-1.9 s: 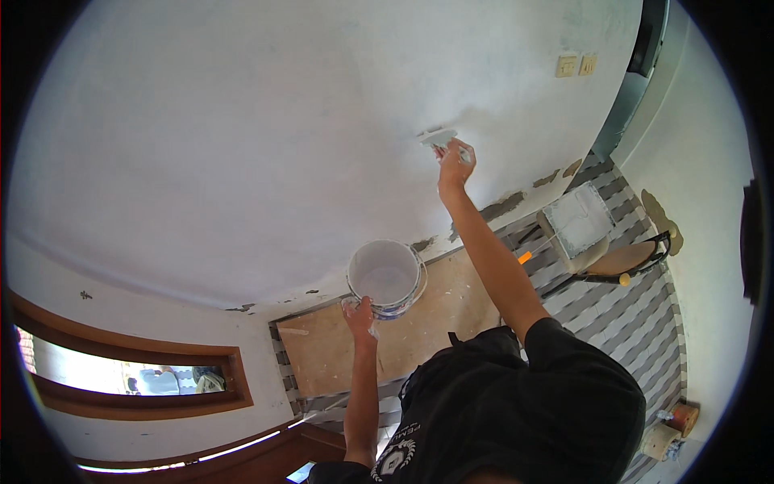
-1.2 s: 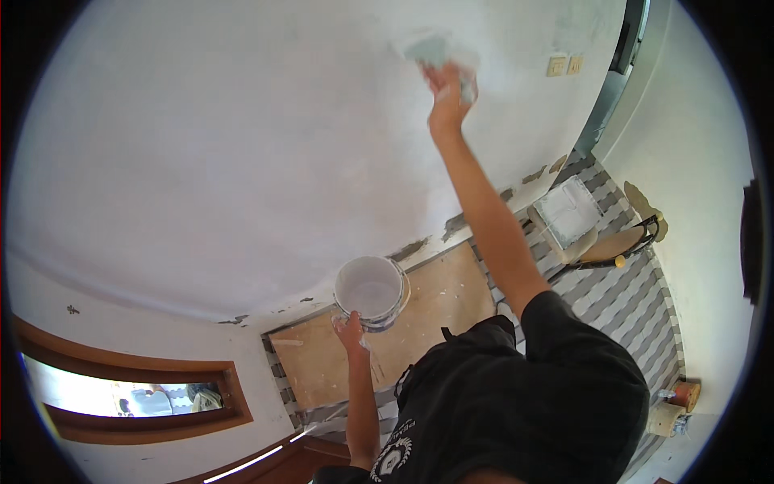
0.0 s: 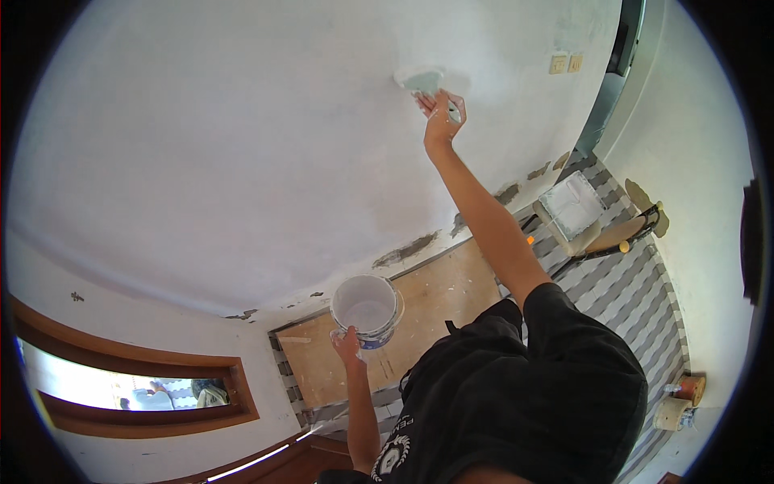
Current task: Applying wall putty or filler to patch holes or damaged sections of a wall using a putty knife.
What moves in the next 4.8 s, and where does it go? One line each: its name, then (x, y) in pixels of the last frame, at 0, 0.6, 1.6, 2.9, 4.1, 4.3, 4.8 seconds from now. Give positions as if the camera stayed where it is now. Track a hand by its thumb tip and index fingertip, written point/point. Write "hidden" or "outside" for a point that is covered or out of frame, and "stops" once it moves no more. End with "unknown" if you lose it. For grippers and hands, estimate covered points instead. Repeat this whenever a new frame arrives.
white plastic paint bucket: (366, 310) (367, 309) (373, 321) (393, 344) (523, 358) (528, 356) (509, 340)
wide pale green paintbrush: (429, 88) hidden hidden (366, 172) (579, 349) (548, 346) (485, 337)
left hand: (351, 328)/(343, 329) (352, 326)/(344, 328) (361, 339)/(351, 341) (381, 368)/(373, 369) (514, 366)/(506, 361) (515, 367)/(507, 364) (495, 350)/(486, 349)
right hand: (440, 89)/(442, 90) outside outside (369, 175)/(371, 174) (593, 343)/(583, 343) (553, 349)/(548, 342) (483, 347)/(485, 340)

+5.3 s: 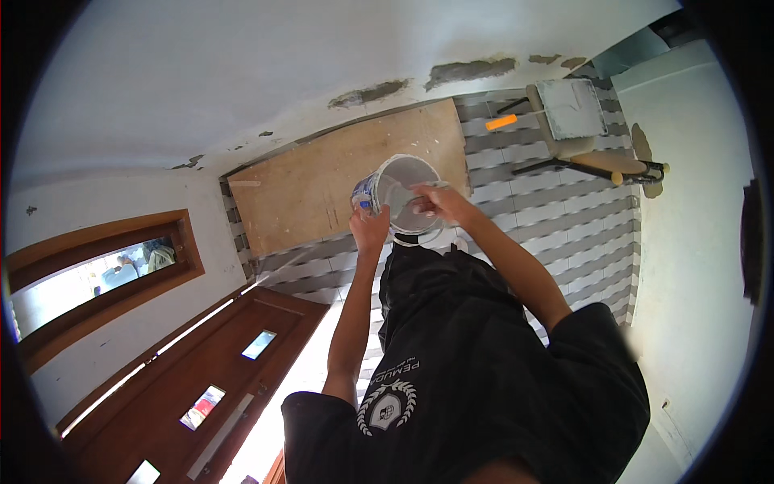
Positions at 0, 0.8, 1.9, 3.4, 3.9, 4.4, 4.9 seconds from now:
white plastic paint bucket: (395, 192) (407, 115) (405, 127) (372, 166) (366, 168) (364, 168) (362, 176)
wide pale green paintbrush: (406, 194) (456, 114) outside outside outside outside outside
left hand: (382, 207)/(363, 199) (374, 124)/(370, 124) (368, 143)/(372, 140) (349, 188)/(356, 189) (343, 192)/(349, 193) (343, 191)/(348, 192) (340, 202)/(346, 200)
right hand: (419, 191)/(410, 190) (492, 130)/(477, 129) outside outside outside unknown

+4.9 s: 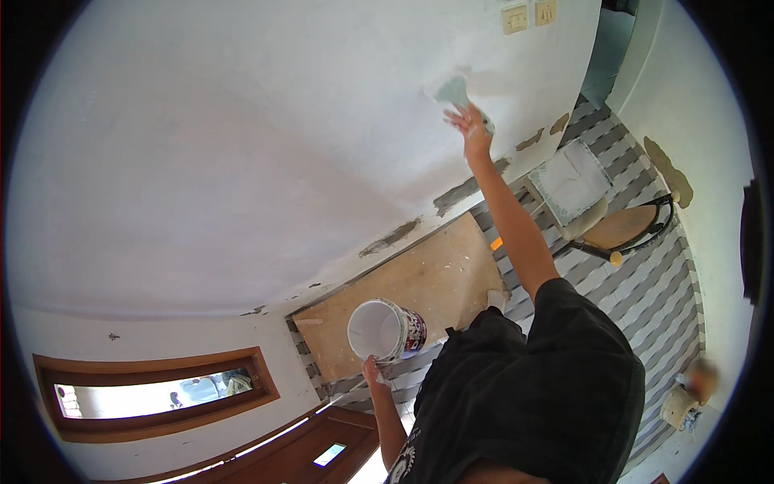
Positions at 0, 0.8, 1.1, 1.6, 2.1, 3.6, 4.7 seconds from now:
wide pale green paintbrush: (457, 96) (450, 26) outside (432, 105) (445, 118) outside hidden
left hand: (371, 356)/(377, 352) (374, 347)/(377, 345) (373, 344)/(377, 342) (370, 354)/(375, 352) (369, 358)/(374, 355) (374, 342)/(372, 344) (375, 340)/(372, 342)
right hand: (473, 105)/(464, 101) (466, 22)/(462, 26) outside (447, 119)/(439, 115) (452, 118)/(449, 121) outside unknown

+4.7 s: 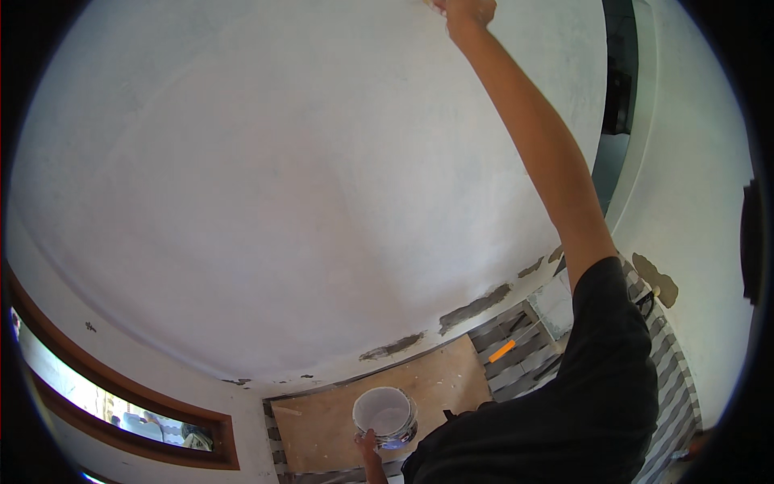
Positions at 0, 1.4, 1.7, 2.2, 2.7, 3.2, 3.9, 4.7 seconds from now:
white plastic paint bucket: (385, 416) (382, 412) (383, 410) (376, 406) (378, 412) (371, 412) (369, 414) (368, 424)
wide pale green paintbrush: (435, 4) outside (455, 76) (450, 79) (445, 83) (416, 22) (404, 38) (413, 59)
left hand: (370, 430)/(365, 432) (369, 425)/(365, 426) (366, 421)/(361, 421) (363, 420)/(360, 423) (362, 423)/(360, 425) (357, 424)/(355, 425) (353, 426)/(350, 428) (352, 436)/(349, 437)
right hand: outside outside (466, 66)/(467, 70) outside (457, 78)/(460, 80) (431, 18)/(432, 22) (413, 22)/(420, 28) (416, 57)/(414, 54)

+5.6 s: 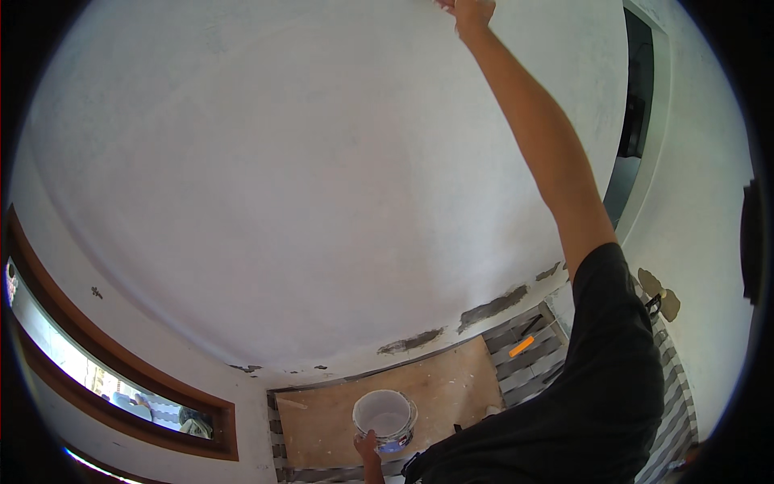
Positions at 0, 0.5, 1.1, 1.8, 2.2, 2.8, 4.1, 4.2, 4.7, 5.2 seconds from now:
white plastic paint bucket: (385, 419) (383, 420) (380, 427) (383, 417) (385, 419) (376, 422) (379, 422) (379, 426) (370, 428) (368, 426)
wide pale green paintbrush: (466, 101) (462, 122) (411, 3) (403, 7) (430, 84) (430, 108) (415, 65) (386, 79) (426, 224) (426, 250)
left hand: (369, 433)/(365, 434) (368, 432)/(364, 434) (366, 437)/(362, 442) (368, 431)/(364, 433) (371, 433)/(368, 436) (362, 436)/(359, 439) (363, 437)/(359, 440) (362, 441)/(358, 445) (354, 443)/(352, 447) (353, 443)/(351, 448)
right hand: outside (467, 122)/(473, 120) (428, 19)/(415, 2) (421, 23)/(405, 2) (453, 106)/(435, 88) (446, 111)/(434, 104) (409, 76)/(392, 51) (405, 103)/(387, 80) (439, 238)/(422, 221) (384, 86)/(369, 70)

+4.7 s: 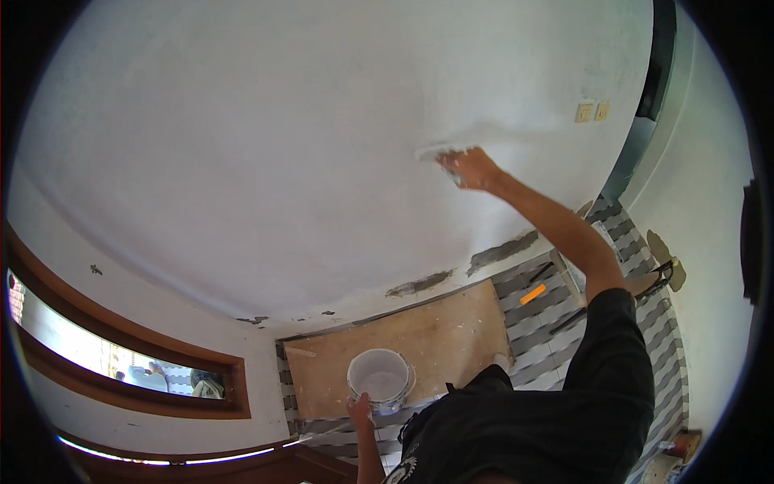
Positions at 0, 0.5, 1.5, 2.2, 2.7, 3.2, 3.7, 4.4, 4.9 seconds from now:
white plastic paint bucket: (380, 379) (378, 378) (383, 361) (395, 357) (408, 354) (416, 355) (402, 328) (381, 334) (362, 358)
wide pale green paintbrush: (440, 157) (441, 186) (442, 247) (398, 341) (406, 358) (406, 357) (430, 302) (459, 203) (453, 168)
left hand: (364, 396)/(362, 400) (363, 397)/(361, 401) (366, 380)/(351, 380) (381, 380)/(370, 380) (402, 376)/(384, 373) (408, 376)/(391, 373) (390, 346)/(382, 348) (367, 356)/(358, 359) (350, 379)/(340, 384)
right hand: (455, 173)/(436, 154) outside (454, 233)/(449, 232) (395, 349)/(398, 344) (399, 366)/(404, 355) (398, 354)/(394, 353) (458, 301)/(453, 297) (470, 209)/(465, 204) (465, 183)/(463, 174)

